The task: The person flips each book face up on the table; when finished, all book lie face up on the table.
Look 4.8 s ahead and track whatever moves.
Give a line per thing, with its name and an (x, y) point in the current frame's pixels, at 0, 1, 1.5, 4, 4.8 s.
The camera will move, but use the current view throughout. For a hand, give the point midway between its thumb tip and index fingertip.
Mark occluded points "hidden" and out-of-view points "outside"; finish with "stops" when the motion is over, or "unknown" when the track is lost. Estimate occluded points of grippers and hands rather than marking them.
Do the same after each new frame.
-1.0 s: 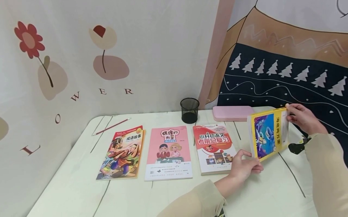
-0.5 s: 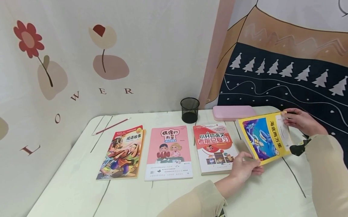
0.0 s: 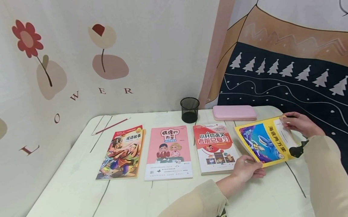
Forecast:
yellow book with blue undersea cover: (266, 142) (267, 146) (267, 147) stops
left hand: (255, 162) (263, 173) (265, 174) (237, 148) (247, 165)
right hand: (277, 118) (271, 121) unknown

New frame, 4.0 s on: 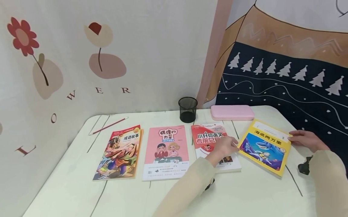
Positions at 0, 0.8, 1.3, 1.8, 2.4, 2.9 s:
left hand: (235, 147) (244, 165) (252, 173) (255, 177) (257, 177) (244, 171)

